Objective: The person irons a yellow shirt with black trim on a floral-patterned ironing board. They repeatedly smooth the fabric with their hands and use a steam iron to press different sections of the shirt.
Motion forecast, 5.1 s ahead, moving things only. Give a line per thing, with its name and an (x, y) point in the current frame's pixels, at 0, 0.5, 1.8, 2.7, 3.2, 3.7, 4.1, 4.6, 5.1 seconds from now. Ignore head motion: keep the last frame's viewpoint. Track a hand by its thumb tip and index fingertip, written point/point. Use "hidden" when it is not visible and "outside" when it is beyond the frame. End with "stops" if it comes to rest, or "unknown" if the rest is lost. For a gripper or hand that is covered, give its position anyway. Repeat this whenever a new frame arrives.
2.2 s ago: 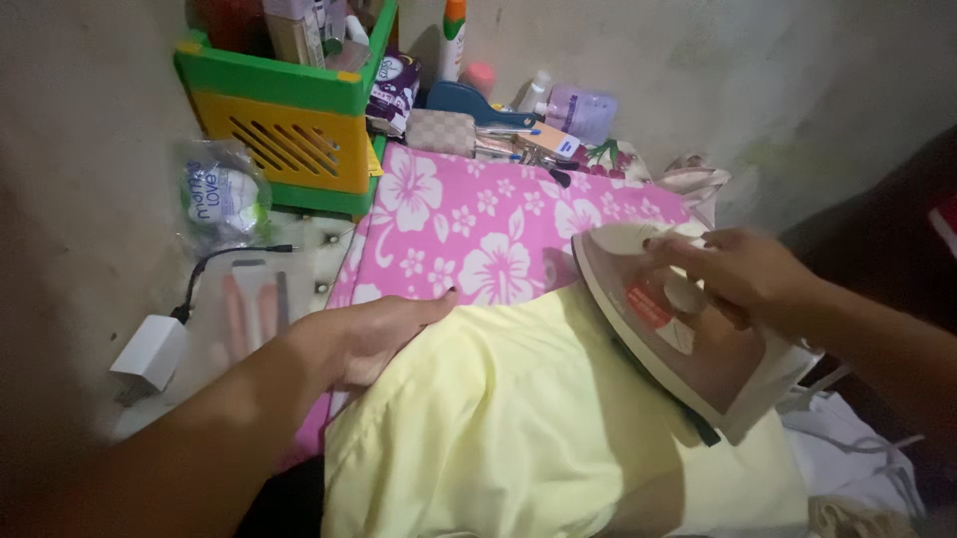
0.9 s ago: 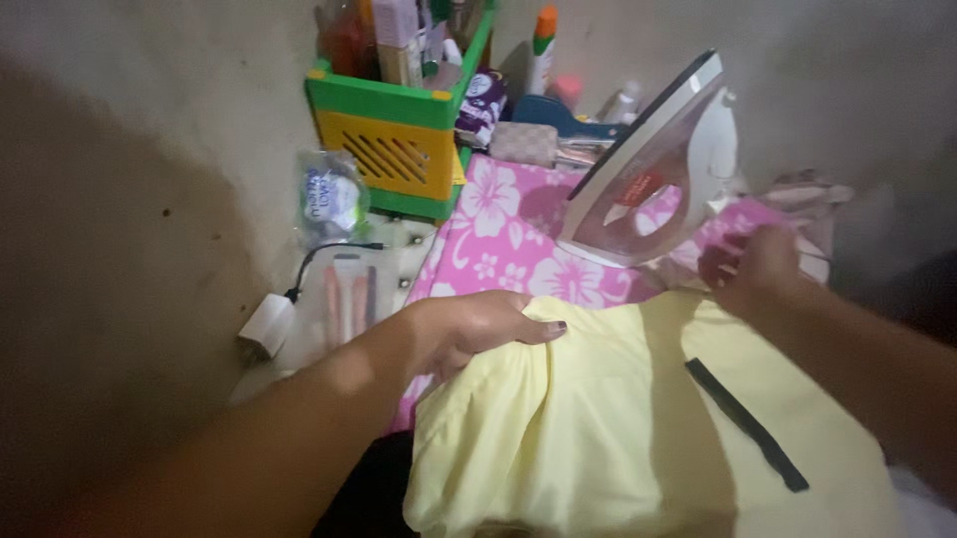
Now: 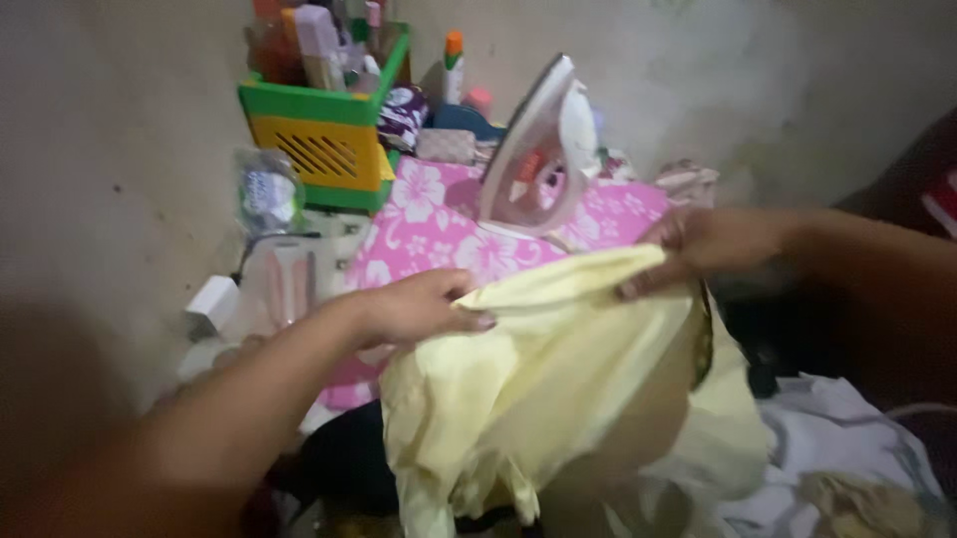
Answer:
yellow shirt with black trim: (568, 389) (644, 404) (556, 380) (569, 388) (580, 386) (577, 402) (579, 399) (566, 390) (560, 392)
left hand: (490, 333)/(482, 318) (414, 293)/(414, 288) (370, 232)/(374, 248) (412, 255)/(367, 229) (490, 425)/(499, 399) (453, 388)/(459, 396) (453, 349)/(434, 306) (434, 290)/(419, 278) (408, 310)/(391, 297)
right hand: (623, 291)/(628, 292) (768, 306)/(755, 280) (636, 255)/(632, 224) (610, 363)/(616, 337) (633, 468)/(635, 440) (690, 511)/(700, 507) (630, 376)/(622, 360) (587, 303)/(574, 262) (589, 274)/(600, 258)

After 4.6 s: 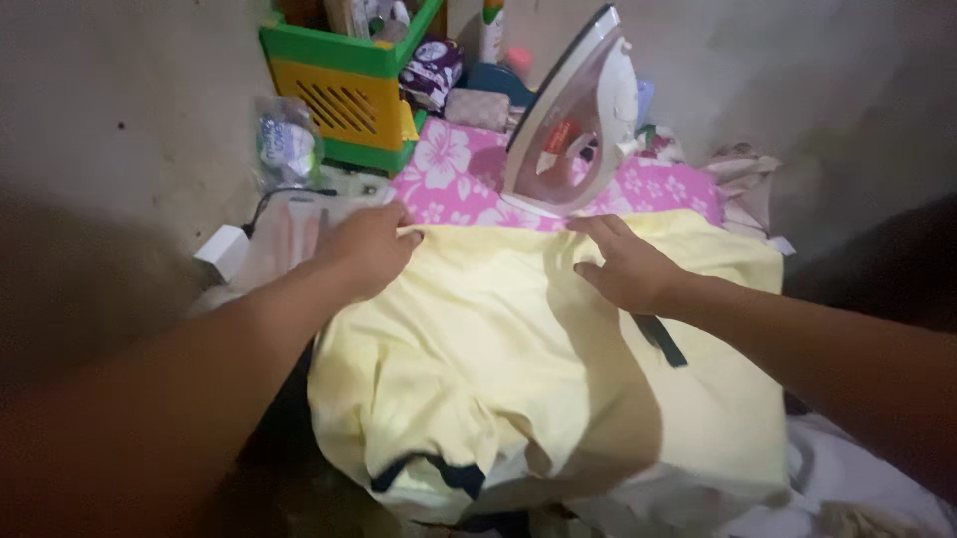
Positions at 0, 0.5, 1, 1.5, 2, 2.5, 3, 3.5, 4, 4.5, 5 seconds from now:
white and pink steam iron: (574, 123) (574, 123) (578, 117) (704, 88) (684, 264) (614, 317) (528, 341) (546, 379) (534, 358) (509, 314) (545, 312)
yellow shirt with black trim: (546, 359) (545, 360) (553, 361) (551, 355) (533, 368) (519, 368) (525, 379) (522, 374) (524, 367) (535, 375) (520, 363)
left hand: (421, 241)/(408, 227) (397, 260)/(384, 245) (407, 267)/(387, 261) (405, 264)/(384, 261) (403, 251)/(385, 264) (403, 259)/(387, 274) (399, 267)/(380, 272) (382, 268)/(363, 269) (390, 266)/(373, 266) (391, 273)/(380, 256) (445, 301)/(435, 260)
right hand: (581, 271)/(574, 226) (593, 242)/(609, 227) (604, 160)/(597, 160) (745, 106)/(760, 90) (683, 212)/(657, 212) (591, 275)/(605, 273) (497, 304)/(494, 301) (514, 330)/(529, 328) (512, 310)/(508, 305) (479, 256)/(522, 269) (550, 282)/(566, 274)

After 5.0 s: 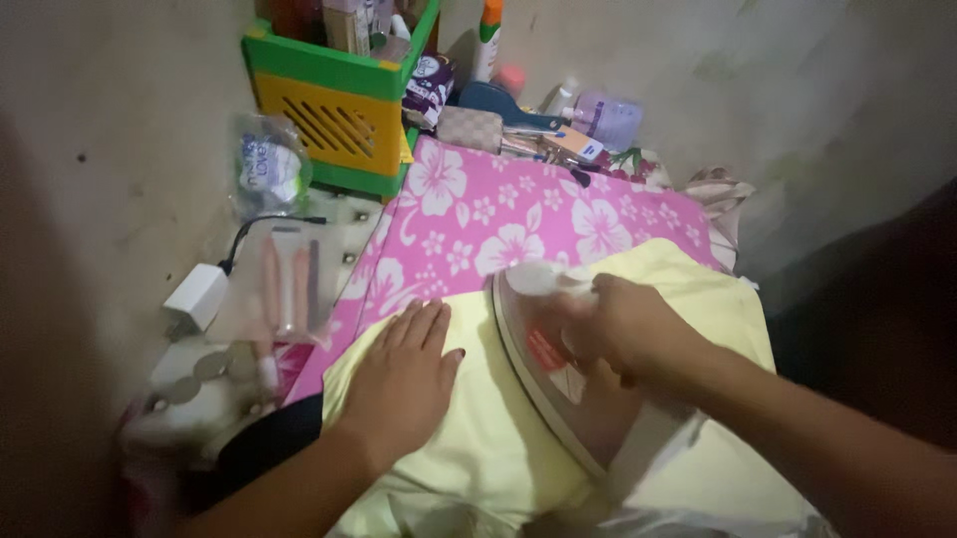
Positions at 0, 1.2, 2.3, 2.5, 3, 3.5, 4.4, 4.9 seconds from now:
white and pink steam iron: (583, 371) (657, 296) (679, 296) (687, 303) (723, 261) (624, 124) (628, 142) (628, 142)
yellow shirt with black trim: (546, 418) (557, 402) (564, 394) (555, 392) (586, 381) (597, 375) (622, 390) (637, 397)
left hand: (460, 354)/(444, 307) (512, 337)/(503, 287) (525, 307)/(493, 300) (523, 298)/(523, 326) (556, 300)/(558, 306) (538, 316)/(549, 339) (586, 342)/(587, 312) (585, 327)/(596, 349)
right hand: (574, 331)/(585, 318) (632, 252)/(608, 246) (645, 247)/(678, 242) (657, 257)/(675, 261) (723, 207)/(718, 236) (701, 80)/(639, 111) (670, 295)/(604, 253) (714, 323)/(697, 325)

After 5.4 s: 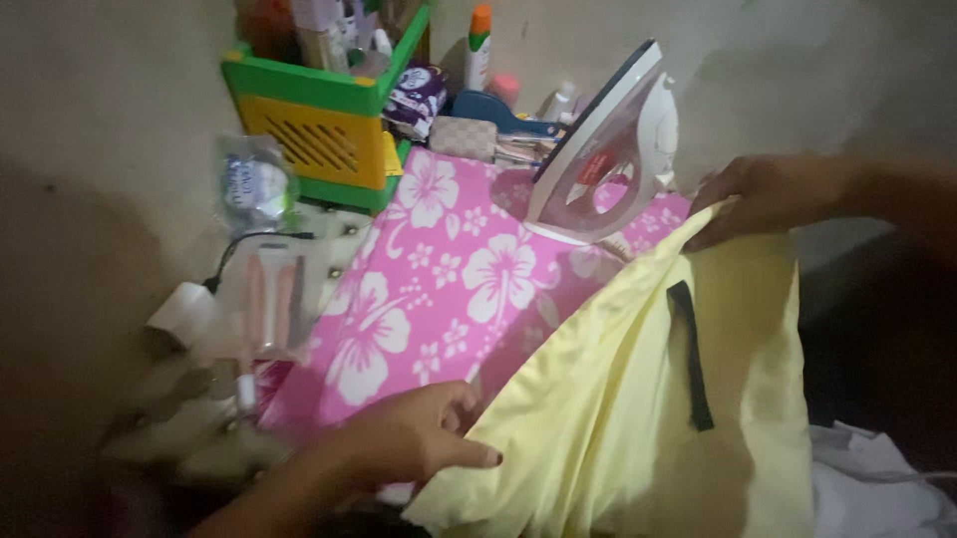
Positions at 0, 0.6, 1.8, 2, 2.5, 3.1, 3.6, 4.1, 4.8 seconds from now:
yellow shirt with black trim: (650, 403) (579, 426) (530, 399) (515, 369) (523, 362) (523, 377) (501, 385) (516, 396) (537, 393)
left hand: (490, 459)/(468, 424) (402, 272)/(371, 265) (379, 254)/(358, 258) (382, 223)/(358, 224) (399, 233)/(395, 207) (499, 298)/(493, 284) (497, 300)/(484, 297) (469, 306)/(457, 290) (503, 324)/(522, 304)
right hand: (686, 252)/(692, 244) (782, 245)/(789, 235) (722, 285)/(723, 292) (712, 263)/(718, 267) (702, 276)/(718, 264) (579, 311)/(582, 281) (616, 310)/(642, 326) (635, 303)/(658, 305) (666, 235)/(684, 219)

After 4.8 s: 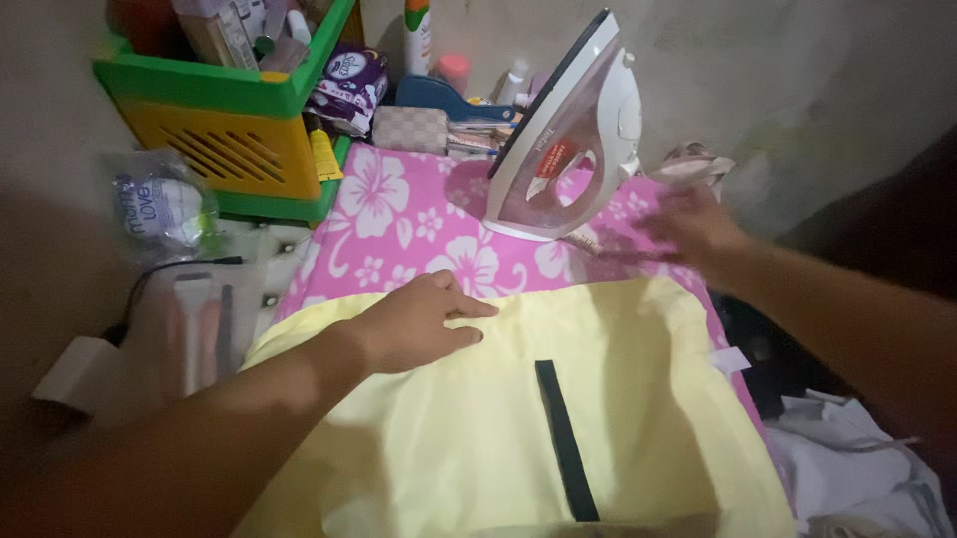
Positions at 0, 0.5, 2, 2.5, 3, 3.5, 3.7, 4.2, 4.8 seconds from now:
white and pink steam iron: (571, 142) (571, 130) (613, 354) (625, 372) (640, 384) (639, 336) (659, 368) (667, 335) (696, 340)
yellow shirt with black trim: (516, 411) (508, 415) (493, 403) (494, 403) (498, 411) (500, 410) (500, 409) (505, 403) (509, 401)
left hand: (473, 338)/(492, 312) (460, 340)/(469, 309) (486, 289)/(444, 295) (476, 298)/(438, 306) (480, 300)/(441, 313) (479, 298)/(438, 312) stops
right hand: (640, 222)/(658, 202) (612, 139)/(602, 137) (565, 293)/(601, 285) (590, 297)/(642, 306) (625, 321)/(654, 310) (643, 308)/(632, 288) (647, 299)/(669, 308) (667, 308)/(671, 309) (699, 310)/(693, 306)

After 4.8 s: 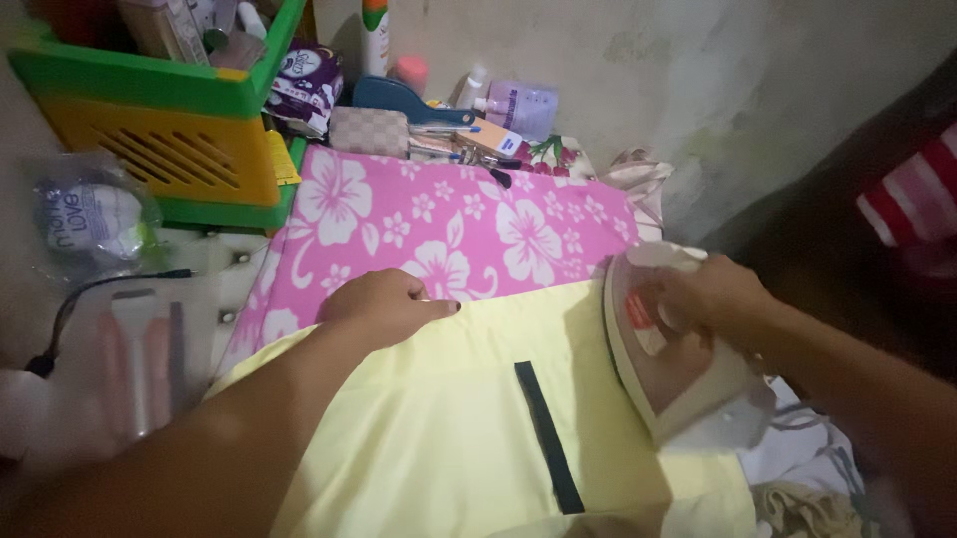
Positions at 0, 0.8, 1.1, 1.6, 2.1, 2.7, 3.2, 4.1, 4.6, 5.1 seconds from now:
white and pink steam iron: (680, 347) (708, 370) (661, 343) (577, 371) (551, 385) (530, 406) (504, 432) (456, 412) (453, 438) (461, 439)
yellow shirt with black trim: (493, 415) (500, 420) (485, 417) (487, 426) (466, 438) (449, 451) (440, 468) (429, 469) (435, 466) (427, 463)
left hand: (453, 310)/(414, 321) (457, 309)/(418, 315) (454, 311)/(408, 328) (456, 313)/(416, 321) (434, 320)/(408, 324) (382, 319)/(371, 340) (377, 319)/(372, 336) (345, 319)/(321, 342) (348, 308)/(340, 316) (337, 300)/(332, 319)
right hand: (670, 314)/(662, 310) (696, 334)/(667, 320) (640, 288)/(671, 286) (554, 301)/(588, 296) (511, 305)/(545, 336) (490, 315)/(519, 353) (459, 341)/(460, 358) (411, 336)/(449, 332) (391, 347)/(453, 337) (410, 345)/(478, 359)

